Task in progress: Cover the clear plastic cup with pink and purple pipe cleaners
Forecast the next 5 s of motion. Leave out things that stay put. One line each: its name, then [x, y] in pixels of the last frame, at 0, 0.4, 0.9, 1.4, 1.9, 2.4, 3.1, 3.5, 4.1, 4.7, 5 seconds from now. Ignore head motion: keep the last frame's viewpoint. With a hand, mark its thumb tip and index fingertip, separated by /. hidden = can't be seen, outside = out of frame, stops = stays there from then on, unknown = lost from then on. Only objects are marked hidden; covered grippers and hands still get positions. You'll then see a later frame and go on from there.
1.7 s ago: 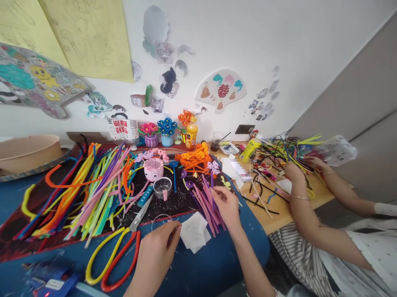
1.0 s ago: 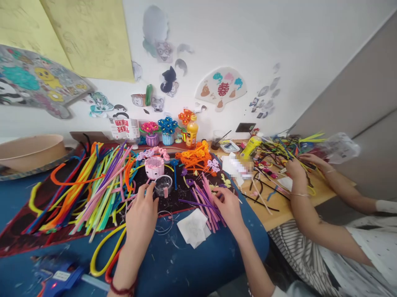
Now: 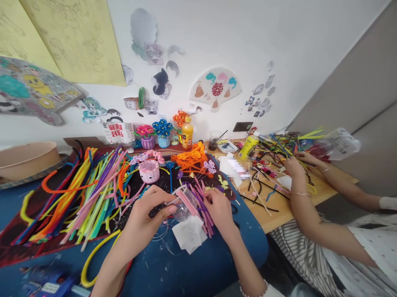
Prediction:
clear plastic cup: [182, 203] [163, 193] [160, 195] [157, 198] stops
bunch of short pink pipe cleaners: hidden [200, 190] [202, 190] [206, 191] [187, 204] [163, 221] [174, 231] [175, 230] [175, 220] stops
left hand: [175, 204]/[179, 206] [163, 197]/[165, 198] [156, 199]/[161, 195] [178, 210]/[181, 212] [188, 210]/[187, 200] [160, 222]/[162, 218] [174, 239]/[172, 261] [174, 241]/[170, 266] [172, 229]/[171, 218] [166, 236]/[170, 222] [164, 236]/[166, 222]
right hand: [208, 198]/[205, 199] [203, 197]/[200, 197] [205, 187]/[205, 189] [206, 184]/[207, 185] [191, 204]/[188, 205] [176, 225]/[179, 222] [172, 228]/[173, 238] [170, 227]/[166, 228] [176, 207]/[178, 220] [174, 211]/[174, 225] [179, 209]/[177, 217]

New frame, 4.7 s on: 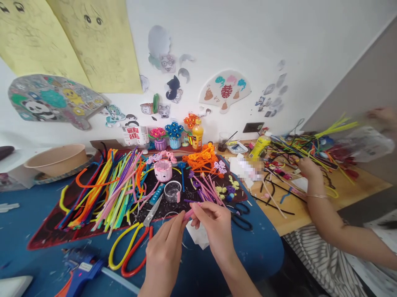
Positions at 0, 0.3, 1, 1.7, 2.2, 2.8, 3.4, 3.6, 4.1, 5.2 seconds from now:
bunch of short pink pipe cleaners: [190, 214] [189, 213] [187, 211] [186, 215] [182, 220] [182, 221] [184, 220] [183, 219] [186, 226] [188, 218]
left hand: [182, 227]/[186, 215] [181, 226]/[183, 214] [174, 219]/[177, 212] [183, 217]/[184, 223] [179, 222]/[183, 229] [186, 221]/[184, 226] [185, 218]/[183, 223] [183, 215]/[181, 220] [179, 216]/[180, 218] [182, 220]/[180, 220]
right hand: [190, 203]/[190, 217] [194, 202]/[192, 209] [195, 204]/[194, 206] [182, 215]/[181, 216] [182, 218]/[187, 234] [183, 219]/[187, 240] [183, 219]/[182, 236] [182, 218]/[182, 234] [185, 218]/[181, 235] [192, 220]/[193, 217]

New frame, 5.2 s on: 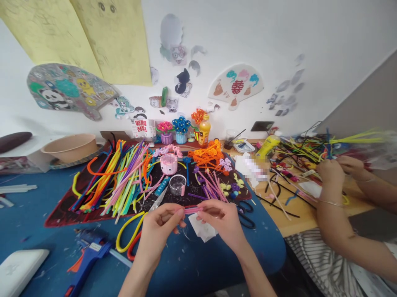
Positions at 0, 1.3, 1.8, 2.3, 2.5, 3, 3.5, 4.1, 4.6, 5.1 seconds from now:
bunch of short pink pipe cleaners: [192, 210] [171, 226] [158, 227] [128, 228] [128, 228] [129, 228] [130, 229] [135, 228] [137, 227] [139, 226]
blue hot glue gun: [95, 248] [91, 254] [49, 273] outside outside [74, 294] [75, 291] [75, 289] [70, 290] [70, 286]
left hand: [186, 211]/[184, 211] [88, 266]/[76, 266] outside/[48, 278] outside outside outside/[95, 288] unknown
right hand: [196, 213]/[196, 209] [182, 228]/[178, 230] [169, 229]/[167, 231] [137, 227]/[136, 231] [139, 230]/[137, 233] [143, 231]/[142, 233] [142, 232]/[144, 235] [147, 231]/[147, 234] [149, 230]/[149, 234] [152, 229]/[150, 231]

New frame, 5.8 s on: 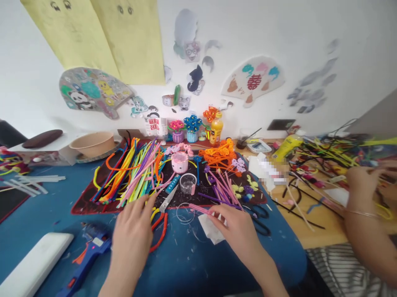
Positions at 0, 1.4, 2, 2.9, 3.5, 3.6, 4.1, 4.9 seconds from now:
clear plastic cup: [188, 185] [187, 193] [189, 194] [201, 219] [200, 221] [200, 220] [200, 219] [198, 217]
bunch of short pink pipe cleaners: [202, 210] [202, 201] [201, 199] [210, 221] [205, 225] [204, 224] stops
left hand: [144, 216]/[154, 197] [186, 206]/[190, 202] [187, 208]/[192, 204] [195, 213]/[197, 222] [194, 212]/[196, 222] [194, 212]/[195, 224] [193, 211]/[195, 220] [192, 211]/[194, 220]
right hand: [212, 213]/[210, 217] [207, 203]/[203, 205] [203, 202]/[201, 200] [210, 210]/[201, 195] [197, 230]/[193, 197] [196, 232]/[193, 196] [197, 229]/[194, 198] [201, 219]/[194, 196]

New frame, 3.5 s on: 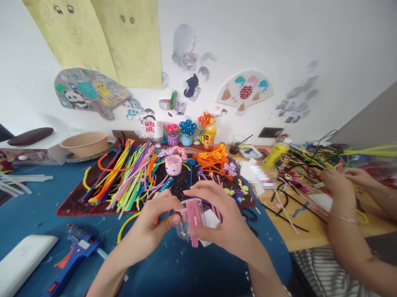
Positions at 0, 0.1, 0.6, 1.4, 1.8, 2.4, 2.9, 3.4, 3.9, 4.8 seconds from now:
left hand: [184, 211]/[185, 222] [184, 211]/[184, 223] [182, 210]/[185, 220] [181, 210]/[183, 220] [182, 211]/[183, 220] [179, 213]/[180, 223] [179, 214]/[179, 224] [180, 218]/[180, 226] [184, 211]/[192, 205] [187, 213]/[186, 202]
right hand: [186, 229]/[183, 196] [184, 230]/[183, 196] [185, 227]/[184, 197] [190, 218]/[184, 195] [186, 227]/[185, 193] [186, 221]/[185, 196] [183, 249]/[184, 199] [184, 234]/[183, 197] [191, 237]/[191, 199] [194, 232]/[191, 212]

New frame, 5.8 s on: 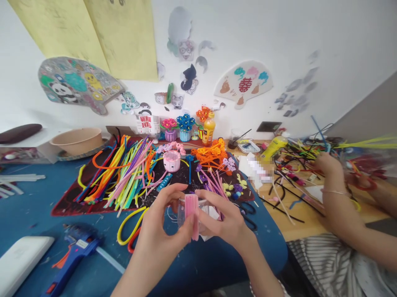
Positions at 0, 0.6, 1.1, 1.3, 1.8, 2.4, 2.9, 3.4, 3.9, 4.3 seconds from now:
bunch of short pink pipe cleaners: [190, 216] [192, 213] [193, 216] [197, 213] [198, 210] [194, 216] [195, 219] [196, 218] [195, 220] [196, 216]
left hand: [189, 210]/[187, 190] [189, 220]/[188, 187] [186, 202]/[184, 185] [194, 208]/[185, 184] [196, 217]/[186, 185] [191, 198]/[180, 182] [193, 199]/[181, 182] [195, 205]/[181, 182] [196, 216]/[181, 186] [196, 224]/[183, 185]
right hand: [198, 213]/[192, 205] [198, 214]/[194, 195] [198, 222]/[192, 213] [201, 223]/[194, 209] [200, 221]/[191, 209] [197, 220]/[191, 215] [192, 221]/[194, 196] [198, 227]/[196, 216] [199, 226]/[191, 216] [198, 226]/[190, 208]

